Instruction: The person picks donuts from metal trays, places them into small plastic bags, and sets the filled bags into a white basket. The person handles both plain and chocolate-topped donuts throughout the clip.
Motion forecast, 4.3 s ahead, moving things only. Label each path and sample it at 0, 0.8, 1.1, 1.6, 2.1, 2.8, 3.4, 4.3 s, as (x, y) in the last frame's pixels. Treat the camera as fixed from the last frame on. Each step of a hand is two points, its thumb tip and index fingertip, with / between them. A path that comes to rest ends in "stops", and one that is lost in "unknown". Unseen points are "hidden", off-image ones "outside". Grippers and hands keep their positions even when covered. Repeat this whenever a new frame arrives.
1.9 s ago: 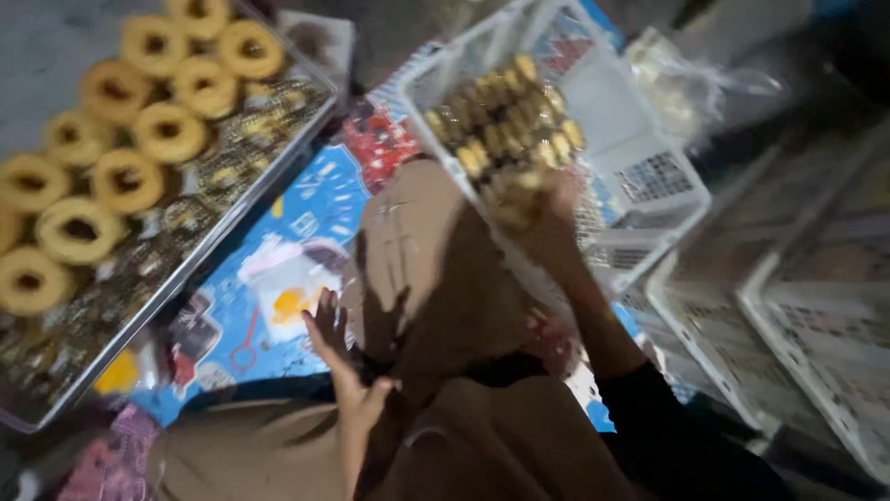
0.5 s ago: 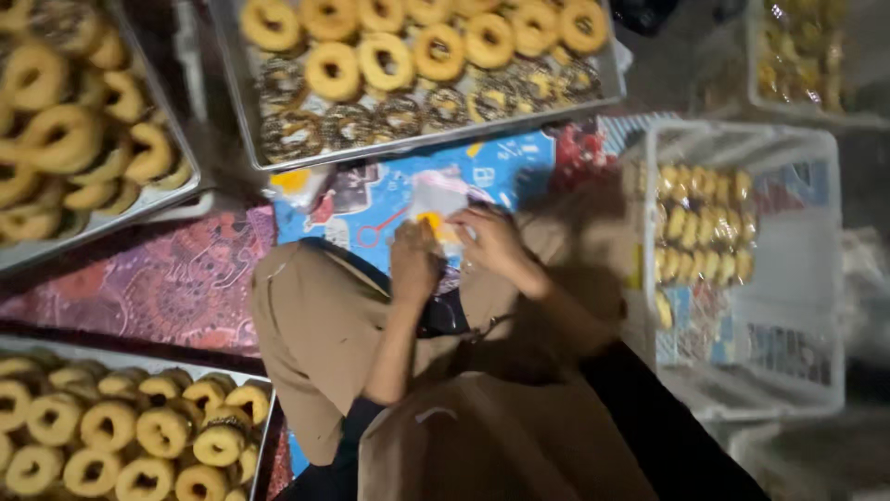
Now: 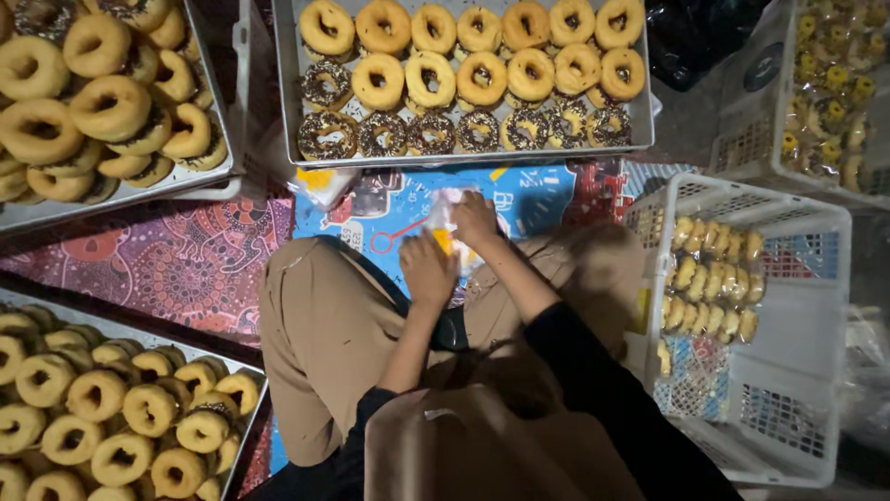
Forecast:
chocolate sprinkle donut: (377, 81) (377, 81) (378, 75) (431, 250) (363, 208) (486, 250) (389, 265) (392, 228)
small clear bag with yellow logo: (448, 231) (355, 205) (323, 217) (385, 224) (380, 216) (487, 254) (388, 258) (392, 228)
left hand: (463, 242)/(421, 213) (325, 194)/(335, 187) (275, 212)/(287, 201) (351, 220)/(358, 201) (409, 223)/(411, 183) (487, 285)/(476, 280) (360, 218)/(358, 218) (470, 234)/(475, 222)
right hand: (444, 231)/(445, 209) (394, 197)/(392, 188) (359, 94)/(396, 59) (429, 272)/(450, 227) (444, 245)/(440, 231) (496, 284)/(496, 270) (409, 232)/(404, 218) (476, 241)/(461, 231)

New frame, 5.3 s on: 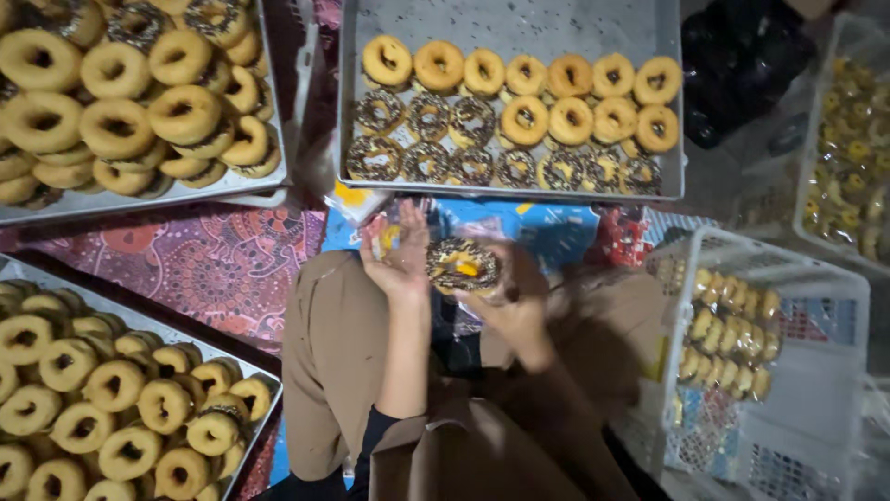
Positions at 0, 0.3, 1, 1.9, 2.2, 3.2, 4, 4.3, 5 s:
pale chocolate sprinkle donut: (462, 266) (424, 247) (572, 374) (400, 276) (436, 263) stops
chocolate sprinkle donut: (524, 120) (524, 120) (524, 120) (524, 120) (524, 120) (526, 117) (437, 256) (452, 265) (492, 293)
small clear bag with yellow logo: (394, 239) (438, 261) (587, 382) (405, 279) (437, 264) stops
small clear bag with yellow logo: hidden hidden hidden (478, 262) (469, 272) (395, 234) (403, 240) (433, 254) (483, 285)
left hand: (362, 232)/(380, 216) (402, 236)/(400, 201) (508, 290)/(502, 281) (376, 270)/(365, 270) (382, 282)/(374, 290) (360, 214)/(375, 211) (362, 231)/(386, 206) (389, 235)/(397, 191) (446, 253)/(446, 232)
right hand: (455, 278)/(478, 233) (438, 283)/(445, 233) (580, 289)/(563, 264) (414, 271)/(416, 277) (451, 265)/(455, 270) (488, 132)/(528, 131) (439, 281)/(453, 232) (448, 281)/(465, 238) (485, 302)/(485, 294)

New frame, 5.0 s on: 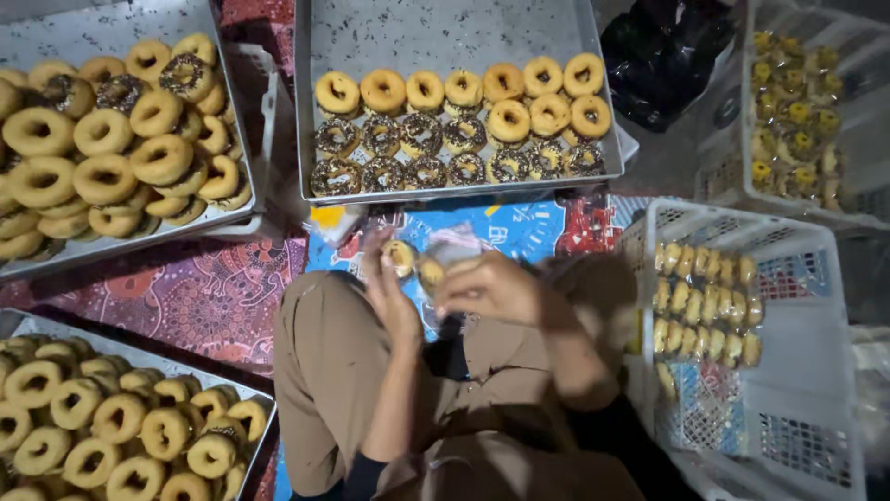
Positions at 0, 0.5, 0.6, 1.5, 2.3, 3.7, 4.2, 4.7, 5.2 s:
chocolate sprinkle donut: hidden hidden hidden hidden (692, 352) (679, 385) stops
pale chocolate sprinkle donut: (398, 257) (398, 257) (398, 257) (398, 257) (724, 344) (695, 385) stops
chocolate sprinkle donut: (432, 271) (448, 263) (433, 271) (379, 298) (731, 355) (709, 388) stops
small clear bag with yellow logo: hidden hidden hidden hidden (692, 352) (679, 385) stops
small clear bag with yellow logo: (398, 257) (398, 257) (398, 257) (398, 257) (725, 343) (695, 385) stops
small clear bag with yellow logo: (432, 271) (448, 266) (433, 274) (380, 303) (729, 357) (709, 388) stops
small clear bag with yellow logo: hidden hidden hidden (452, 276) (452, 276) (452, 276) (447, 266) (490, 252) (446, 247)
left hand: (405, 253)/(404, 235) (445, 309)/(439, 297) (442, 302)/(433, 291) (366, 305)/(361, 319) (549, 321)/(547, 280) (354, 309)/(361, 304) (446, 283)/(424, 274) (494, 290)/(486, 261) (419, 228)/(407, 208)
right hand: (442, 290)/(442, 283) (465, 299)/(463, 285) (460, 299)/(459, 289) (387, 290)/(398, 301) (654, 364)/(670, 343) (600, 320)/(609, 303) (443, 266)/(447, 264) (497, 278)/(493, 247) (449, 254)/(459, 232)

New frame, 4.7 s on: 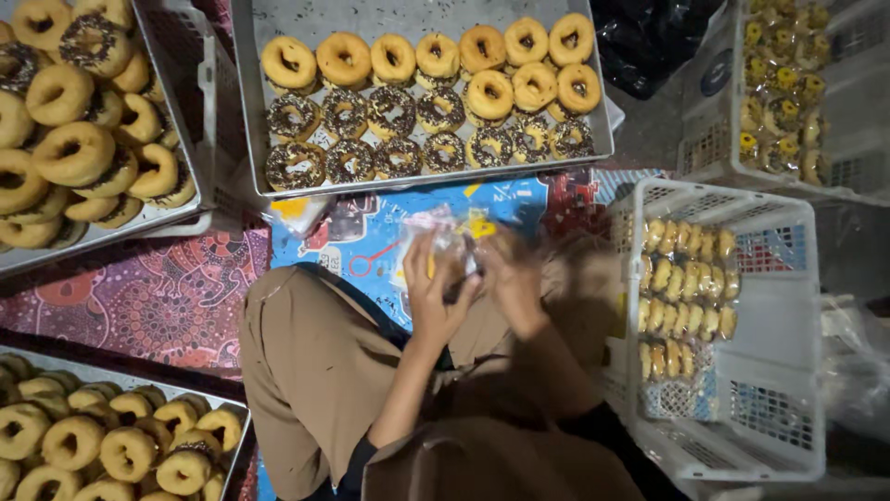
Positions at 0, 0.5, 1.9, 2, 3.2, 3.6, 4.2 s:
chocolate sprinkle donut: (489, 95) (489, 95) (452, 321) (447, 298) (377, 326) (358, 260) (358, 260)
small clear bag with yellow logo: (470, 237) (423, 236) (452, 308) (446, 290) (377, 324) (358, 260) (358, 260)
small clear bag with yellow logo: hidden hidden hidden hidden (425, 255) (422, 246) (404, 257)
left hand: (476, 278)/(466, 248) (393, 217)/(378, 192) (416, 269)/(417, 264) (426, 293)/(416, 287) (357, 313)/(348, 314) (409, 219)/(393, 205) (374, 233)/(377, 233)
right hand: (478, 262)/(473, 231) (426, 244)/(436, 218) (464, 266)/(456, 240) (481, 270)/(470, 251) (398, 303)/(414, 311) (422, 251)/(421, 249) (491, 152)/(512, 145)

